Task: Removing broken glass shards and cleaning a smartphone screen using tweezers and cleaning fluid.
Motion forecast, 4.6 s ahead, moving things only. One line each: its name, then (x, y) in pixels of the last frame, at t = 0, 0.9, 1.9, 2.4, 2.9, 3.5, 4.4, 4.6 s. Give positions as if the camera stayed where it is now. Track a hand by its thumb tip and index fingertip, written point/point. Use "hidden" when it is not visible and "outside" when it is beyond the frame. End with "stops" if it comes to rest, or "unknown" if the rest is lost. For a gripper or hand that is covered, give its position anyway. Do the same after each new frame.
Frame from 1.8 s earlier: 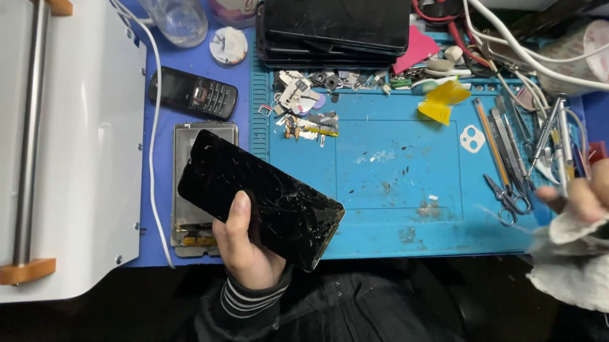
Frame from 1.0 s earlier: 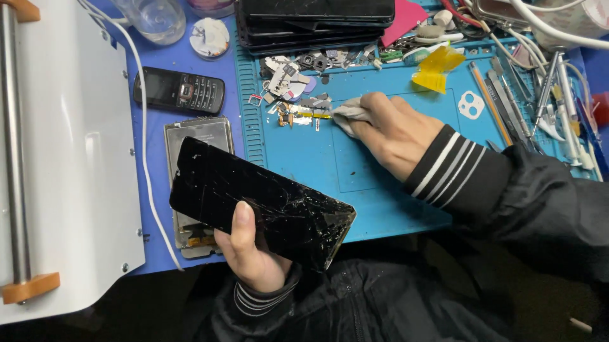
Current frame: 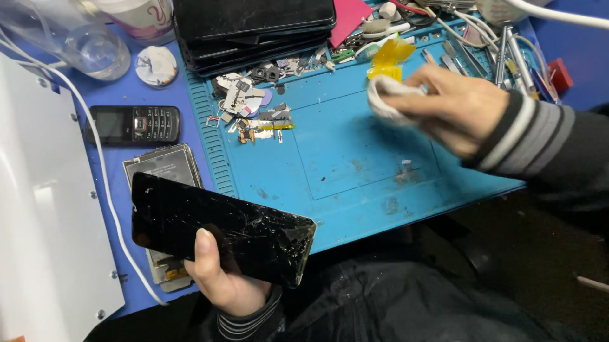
cracked black smartphone screen: (223, 228) (221, 226) (215, 224) (213, 224) (212, 224) (206, 226) (196, 238) (192, 240)
white cleaning cloth: (392, 100) (312, 135) (293, 154) (429, 299) (386, 218) (298, 192) (477, 265) (411, 147)
left hand: (203, 242)/(194, 201) (200, 239)/(198, 202) (194, 238)/(198, 205) (192, 238)/(197, 204) (191, 237)/(194, 200) (184, 238)/(182, 205) (181, 251)/(160, 208) (180, 249)/(167, 204)
right hand: (436, 129)/(396, 119) (354, 149)/(310, 142) (329, 165)/(295, 153) (361, 175)/(310, 181) (401, 198)/(361, 204) (338, 193)/(304, 190) (468, 244)/(466, 237) (445, 158)/(402, 143)

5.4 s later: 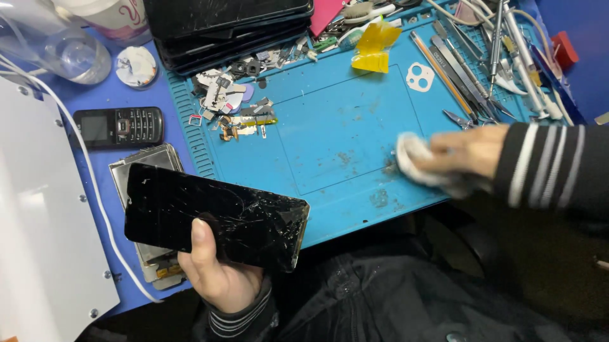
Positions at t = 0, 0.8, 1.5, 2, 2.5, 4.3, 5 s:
cracked black smartphone screen: (217, 218) (225, 219) (218, 218) (213, 226) (220, 224) (270, 176) (322, 158)
white cleaning cloth: (423, 163) (351, 155) (333, 194) (534, 317) (442, 147) (513, 77) (509, 68)
left hand: (199, 230)/(203, 195) (207, 229)/(207, 195) (200, 230)/(214, 201) (194, 239)/(207, 206) (202, 235)/(217, 204) (285, 199)/(293, 197) (308, 223)/(288, 173)
right hand: (461, 181)/(455, 191) (365, 192)/(354, 126) (362, 183)/(337, 175) (465, 184)/(442, 176) (483, 196)/(453, 177) (495, 78)/(489, 77) (515, 72)/(525, 52)

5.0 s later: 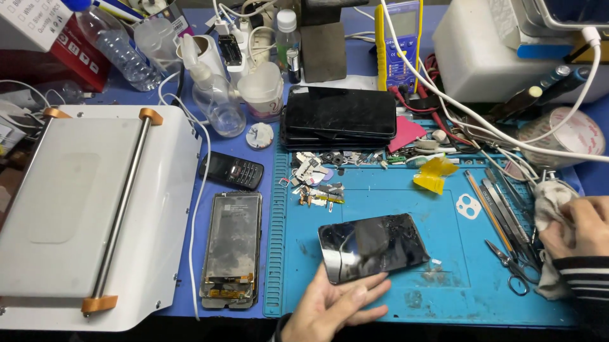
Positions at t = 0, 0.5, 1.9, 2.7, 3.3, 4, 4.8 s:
cracked black smartphone screen: (373, 247) (356, 245) stops
white cleaning cloth: (555, 223) (554, 268) outside (202, 300) (195, 255) (208, 259) (248, 291)
clear spray bottle: (215, 100) (215, 100) (215, 100) (170, 131) (296, 297) (270, 289) (202, 101)
left hand: (355, 292)/(344, 249) (339, 325)/(340, 263) outside (175, 305)/(201, 298) (184, 278)/(209, 257) (197, 282)/(214, 250) (239, 301)/(245, 277)
right hand: (561, 228)/(569, 213) (542, 296)/(511, 251) (221, 133)/(215, 72) (149, 146)/(126, 108) (261, 296)/(235, 262) (240, 295)/(246, 293) (183, 74)/(183, 42)

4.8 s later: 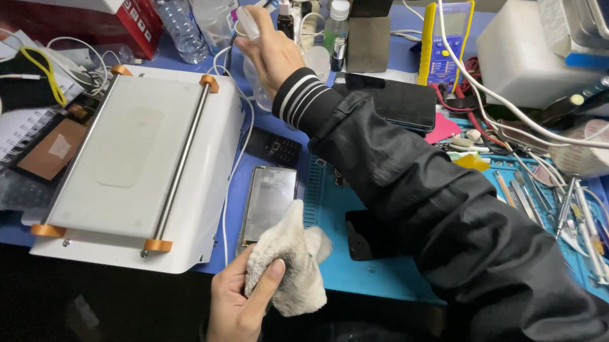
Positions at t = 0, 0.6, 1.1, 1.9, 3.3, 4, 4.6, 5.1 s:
cracked black smartphone screen: (373, 236) (373, 236) (373, 236) (373, 236) (395, 252) (395, 254) (394, 257) (391, 259)
white cleaning cloth: (288, 261) (345, 285) (406, 334) (456, 321) (434, 256) (419, 228) (419, 229) (418, 224)
clear spray bottle: (255, 68) (293, 115) stops
left hand: (280, 269)/(285, 248) (352, 309)/(350, 302) (409, 327)/(402, 321) (443, 308)/(436, 316) (391, 261)/(382, 214) stops
right hand: (241, 38)/(248, 4) (341, 308)/(316, 234) (434, 321)/(430, 332) (486, 315)/(450, 306) (445, 268)/(435, 254) (429, 239)/(420, 228) (432, 244)/(421, 230) (430, 239)/(422, 226)

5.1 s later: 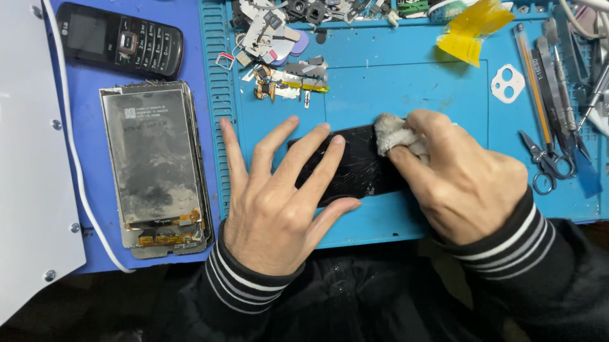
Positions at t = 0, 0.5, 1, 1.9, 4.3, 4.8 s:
white cleaning cloth: (397, 136) (386, 134) (387, 139) (372, 177) (409, 135) (415, 135)
left hand: (356, 204)/(341, 139) (357, 205)/(341, 139) (357, 208)/(338, 142) (363, 220)/(336, 142) unknown
right hand: (414, 158)/(403, 137) (403, 149)/(391, 134) (397, 154)/(387, 142) (396, 184)/(376, 167) (428, 153)/(413, 138) (431, 156)/(414, 135)

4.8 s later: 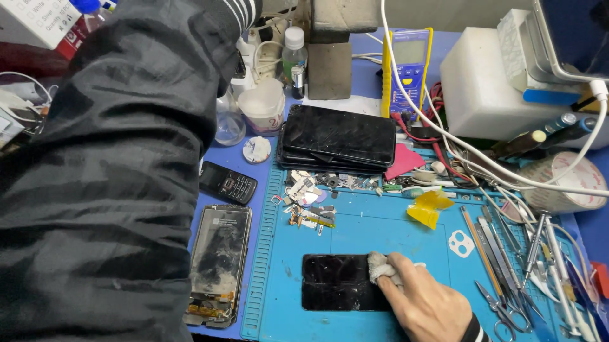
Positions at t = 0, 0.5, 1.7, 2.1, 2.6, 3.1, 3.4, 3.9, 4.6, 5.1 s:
cracked black smartphone screen: (354, 282) (354, 282) (352, 297) (356, 299) (359, 304) (360, 304) (359, 307) (349, 313) (342, 325) (339, 327)
white cleaning cloth: (383, 268) (381, 276) (376, 284) (377, 301) (366, 313) (364, 304) (364, 280) (342, 284) (320, 289) (320, 296)
right hand: (396, 285)/(382, 268) (395, 296)/(380, 275) (389, 302)/(378, 284) (394, 324)/(379, 303) (380, 330)/(370, 315) (379, 316)/(360, 298) (373, 286)/(364, 277) (353, 287)/(340, 280) (325, 290)/(324, 289) (331, 300)/(325, 298)

